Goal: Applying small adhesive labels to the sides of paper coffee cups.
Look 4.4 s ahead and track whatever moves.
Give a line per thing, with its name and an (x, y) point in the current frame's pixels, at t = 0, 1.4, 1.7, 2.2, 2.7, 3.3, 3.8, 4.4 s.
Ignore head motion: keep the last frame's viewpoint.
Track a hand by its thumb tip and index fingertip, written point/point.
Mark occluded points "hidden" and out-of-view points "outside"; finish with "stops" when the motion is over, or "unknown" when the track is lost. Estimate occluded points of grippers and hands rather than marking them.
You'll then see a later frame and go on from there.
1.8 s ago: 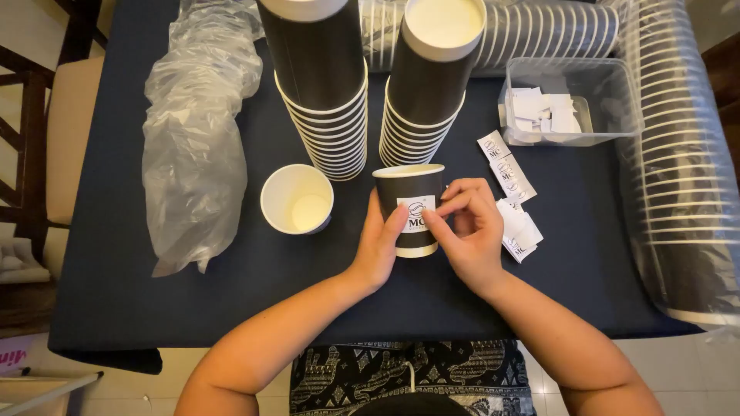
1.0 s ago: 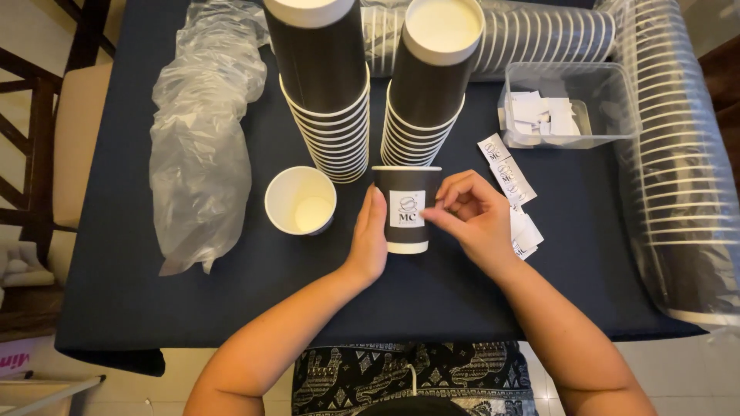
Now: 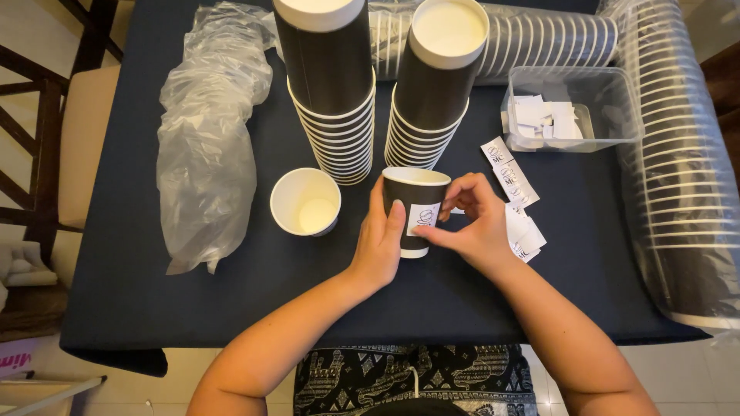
black paper coffee cup: (414, 211) (279, 182) (291, 174) (309, 185) stops
white MC logo sticker: hidden hidden (529, 165) (512, 164) (429, 202) (411, 197) stops
left hand: (397, 204)/(387, 175) (332, 176)/(228, 186) (338, 171)/(237, 170) (401, 222)/(406, 220) (419, 209)/(416, 192) (424, 208)/(419, 185) (423, 207)/(412, 182) (426, 208)/(413, 184)
right hand: (415, 232)/(453, 200) (521, 162)/(523, 161) (526, 154)/(528, 155) (510, 160)/(510, 158) (440, 210)/(445, 191) (431, 206)/(428, 205) stops

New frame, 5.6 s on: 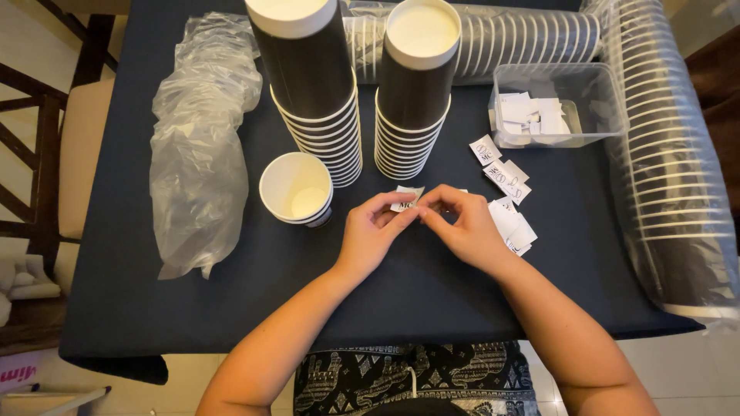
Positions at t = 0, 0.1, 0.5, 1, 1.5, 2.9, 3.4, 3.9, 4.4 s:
black paper coffee cup: (419, 65) (419, 65) (419, 65) (419, 65) (419, 65) (439, 203) (411, 197) (422, 209) (421, 210)
white MC logo sticker: (406, 199) (407, 199) (405, 194) (407, 195) (420, 200) (467, 251) (459, 204) (440, 213) (431, 214)
sticker backing paper: hidden hidden (433, 182) (505, 131) hidden hidden hidden hidden hidden
left hand: (419, 212)/(413, 194) (416, 211)/(414, 199) (386, 193)/(389, 194) (387, 193)/(395, 194) (420, 220)/(411, 209) (386, 193)/(432, 184) (396, 184)/(415, 174) (405, 191)/(410, 177) (407, 194)/(412, 181)
right hand: (418, 209)/(416, 208) (417, 211)/(416, 210) (456, 180)/(450, 184) (517, 135)/(515, 124) (426, 204)/(428, 208) (470, 253)/(488, 242) (471, 200)/(463, 198) (440, 198)/(447, 209) (430, 202)/(440, 212)

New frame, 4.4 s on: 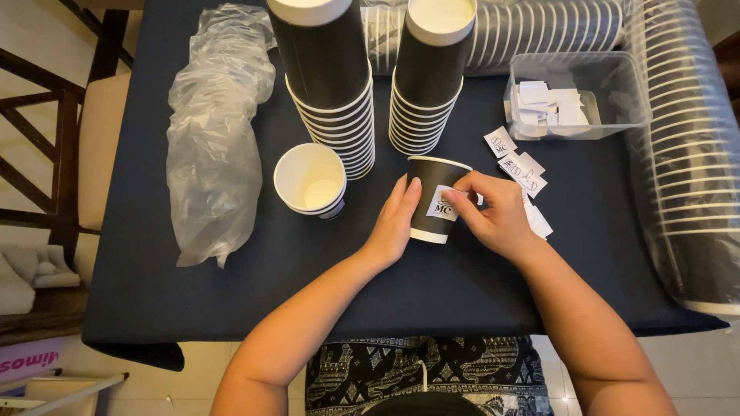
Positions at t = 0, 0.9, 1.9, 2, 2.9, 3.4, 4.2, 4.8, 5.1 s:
black paper coffee cup: (435, 200) (438, 202) (435, 199) (438, 203) (434, 200) (420, 184) (292, 167) (311, 174) (311, 174)
white MC logo sticker: (499, 142) (499, 142) (499, 142) (499, 142) (499, 142) (499, 142) (491, 140) (455, 161) (438, 181)
left hand: (421, 183)/(425, 170) (427, 192)/(430, 174) (414, 184)/(427, 176) (422, 191)/(428, 172) (422, 193)/(415, 162) (435, 210)/(399, 146) (334, 158)/(238, 184) (437, 224)/(439, 210) (436, 203)/(434, 178)
right hand: (445, 191)/(455, 202) (442, 190)/(457, 198) (440, 204)/(471, 212) (452, 189)/(483, 200) (432, 204)/(463, 224) (455, 182)/(473, 202) (487, 158)/(494, 140) (449, 179)/(467, 151) (427, 204)/(439, 172)

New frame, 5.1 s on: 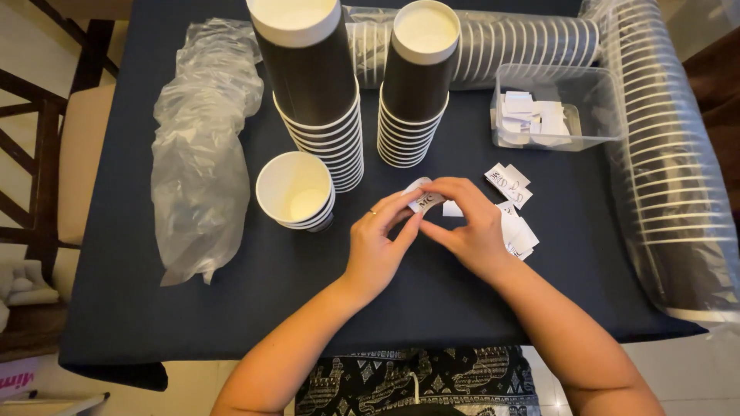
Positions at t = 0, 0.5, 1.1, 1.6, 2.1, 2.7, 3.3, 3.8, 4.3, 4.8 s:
white MC logo sticker: (423, 195) (409, 198) stops
left hand: (421, 217)/(419, 193) (418, 211)/(408, 198) (417, 209)/(398, 199) stops
right hand: (413, 218)/(424, 187) (428, 206)/(432, 196) (427, 210)/(423, 210) stops

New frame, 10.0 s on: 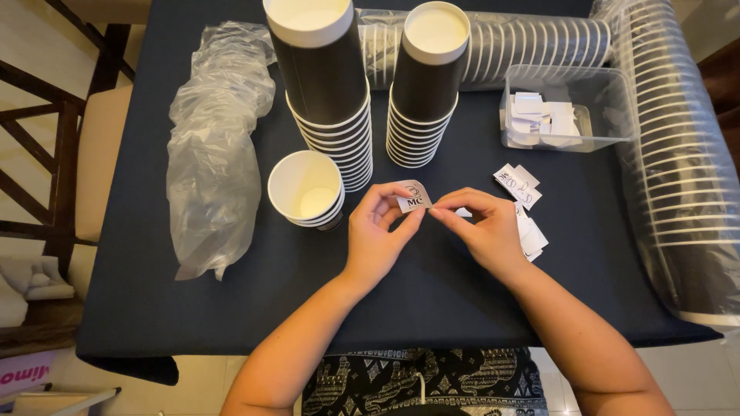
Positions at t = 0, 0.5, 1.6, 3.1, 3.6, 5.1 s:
white MC logo sticker: (413, 196) (412, 197) (412, 196) (415, 197) (419, 204) (429, 196)
left hand: (426, 211)/(412, 198) (430, 212)/(409, 197) (428, 211)/(410, 197) (433, 213)/(416, 191) (440, 223)/(427, 201) (407, 195)/(409, 196)
right hand: (433, 212)/(436, 212) (434, 211)/(434, 209) (436, 208)/(433, 211) (438, 210)/(435, 212) (433, 222)/(432, 223) (521, 147)/(529, 128)

